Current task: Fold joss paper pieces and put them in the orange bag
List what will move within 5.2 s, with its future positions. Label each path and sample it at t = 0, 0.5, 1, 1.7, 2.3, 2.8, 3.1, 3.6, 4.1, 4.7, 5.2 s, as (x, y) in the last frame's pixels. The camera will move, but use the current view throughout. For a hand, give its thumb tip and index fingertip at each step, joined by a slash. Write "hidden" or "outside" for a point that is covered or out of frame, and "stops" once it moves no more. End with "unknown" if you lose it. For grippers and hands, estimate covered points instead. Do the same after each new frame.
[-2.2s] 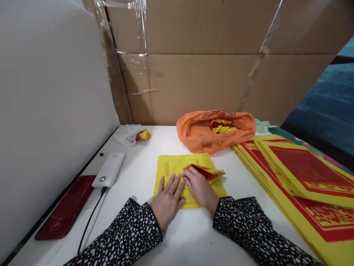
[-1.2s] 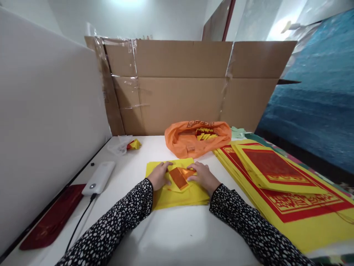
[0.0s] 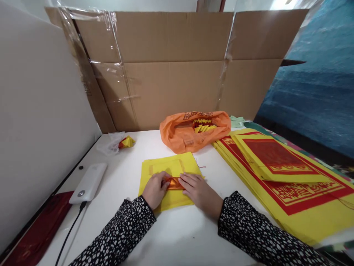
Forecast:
yellow joss paper with orange foil: (175, 183) (175, 182) (174, 182) (171, 182) (184, 165) (175, 180) (174, 178) stops
left hand: (168, 182)/(171, 180) (168, 180)/(169, 178) (168, 180)/(170, 179) (160, 187)/(164, 174) (176, 161)/(176, 163) (175, 187)/(176, 180) (170, 190)/(177, 177) (173, 178)/(169, 179) (173, 176)/(168, 179) (172, 177)/(167, 181) (168, 173)/(168, 173)
right hand: (182, 191)/(176, 181) (183, 189)/(178, 179) (190, 189)/(176, 179) (181, 220)/(173, 188) (197, 170)/(205, 149) (183, 192)/(175, 193) (179, 182)/(178, 183) (174, 206)/(170, 186) (173, 214)/(172, 185) (174, 212)/(171, 186) (174, 201)/(173, 190)

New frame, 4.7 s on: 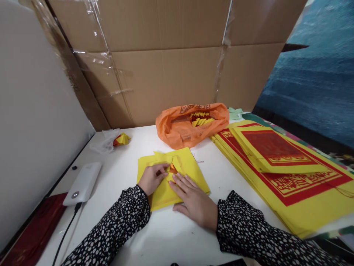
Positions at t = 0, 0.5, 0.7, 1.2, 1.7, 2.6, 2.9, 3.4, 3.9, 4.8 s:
yellow joss paper with orange foil: (172, 171) (171, 172) (168, 168) (161, 166) (165, 163) (169, 179) (171, 185) (169, 174) stops
left hand: (169, 174)/(164, 178) (165, 170)/(165, 170) (161, 169)/(159, 164) (158, 164)/(150, 159) (163, 167)/(162, 170) (163, 173)/(173, 167) (167, 186)/(175, 171) (164, 180)/(167, 177) (168, 174)/(164, 175) (167, 175)/(163, 176)
right hand: (172, 209)/(168, 183) (172, 198)/(170, 186) (170, 181)/(171, 164) (169, 181)/(171, 181) (170, 171)/(176, 176) (174, 177)/(165, 169) (177, 195)/(168, 196) (171, 180)/(169, 178) (166, 215)/(164, 187) (165, 214)/(165, 190)

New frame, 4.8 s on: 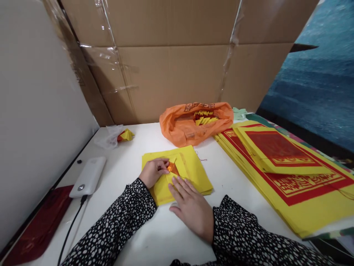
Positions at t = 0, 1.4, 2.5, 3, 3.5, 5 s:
yellow joss paper with orange foil: (173, 171) (167, 165) (174, 145) (189, 122) (195, 118) hidden
left hand: (171, 171)/(167, 173) (160, 158)/(160, 159) (166, 162)/(164, 152) (171, 177)/(175, 170) (178, 208)/(183, 174) (168, 192)/(165, 192)
right hand: (168, 209)/(168, 186) (171, 171)/(179, 177) (181, 153)/(181, 154) (183, 109)/(184, 107) (190, 121)/(193, 118) (197, 192)/(199, 193)

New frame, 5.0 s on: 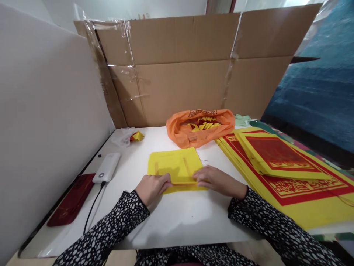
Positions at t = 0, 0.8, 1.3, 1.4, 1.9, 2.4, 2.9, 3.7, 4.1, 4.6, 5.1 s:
left hand: (171, 182)/(168, 183) (178, 179)/(179, 166) (178, 178)/(179, 166) (177, 178)/(178, 166) (179, 191)/(177, 169) (154, 178)/(163, 172) (157, 187)/(165, 182) (172, 189)/(173, 176) (175, 193)/(173, 176) (181, 204)/(179, 179) (162, 175)/(170, 169)
right hand: (195, 184)/(197, 186) (185, 157)/(188, 159) (185, 154)/(187, 156) (183, 162)/(181, 157) (182, 197)/(179, 173) (182, 181)/(182, 165) (174, 184)/(167, 178) (173, 171)/(169, 169) (173, 171)/(168, 171) (182, 187)/(177, 178) (187, 180)/(187, 177)

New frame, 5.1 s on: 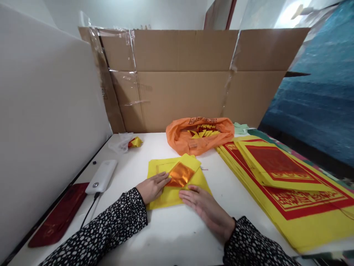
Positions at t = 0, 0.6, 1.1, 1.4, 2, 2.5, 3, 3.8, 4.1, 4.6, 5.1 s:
yellow joss paper with orange foil: (181, 174) (180, 176) (181, 173) (180, 173) (184, 173) (185, 175) (183, 173) (174, 177) (174, 172) (174, 175) (174, 175)
left hand: (162, 184)/(171, 178) (159, 188)/(171, 181) (162, 179)/(165, 176) (159, 175)/(164, 174) (170, 187)/(173, 179) (181, 213)/(179, 185) (176, 179)/(178, 164) (169, 185)/(173, 181) (169, 170)/(168, 167) stops
right hand: (189, 192)/(189, 188) (184, 168)/(184, 168) (169, 185)/(173, 187) (176, 175)/(175, 172) (174, 176)/(172, 178) (181, 205)/(179, 186) (190, 170)/(188, 162) (184, 182)/(181, 182) (182, 169)/(177, 166) (180, 182)/(175, 172) (179, 183)/(176, 172)

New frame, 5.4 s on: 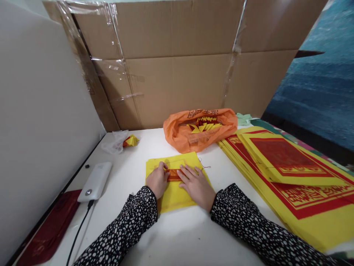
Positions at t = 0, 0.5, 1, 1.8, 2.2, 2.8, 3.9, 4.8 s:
yellow joss paper with orange foil: (174, 175) (173, 176) (177, 171) (174, 182) (173, 176) (175, 175) (174, 175) (167, 172)
left hand: (167, 172)/(167, 169) (160, 181)/(163, 167) (176, 170)/(177, 166) (174, 189)/(178, 172) (171, 178)/(169, 178) (173, 175)/(166, 177) (170, 172)/(164, 170) (168, 170)/(163, 163)
right hand: (179, 184)/(176, 172) (177, 199)/(174, 175) (182, 180)/(184, 160) (182, 191)/(176, 192) (175, 178)/(174, 178) (171, 214)/(172, 186) (174, 204)/(175, 188) (173, 184)/(172, 176)

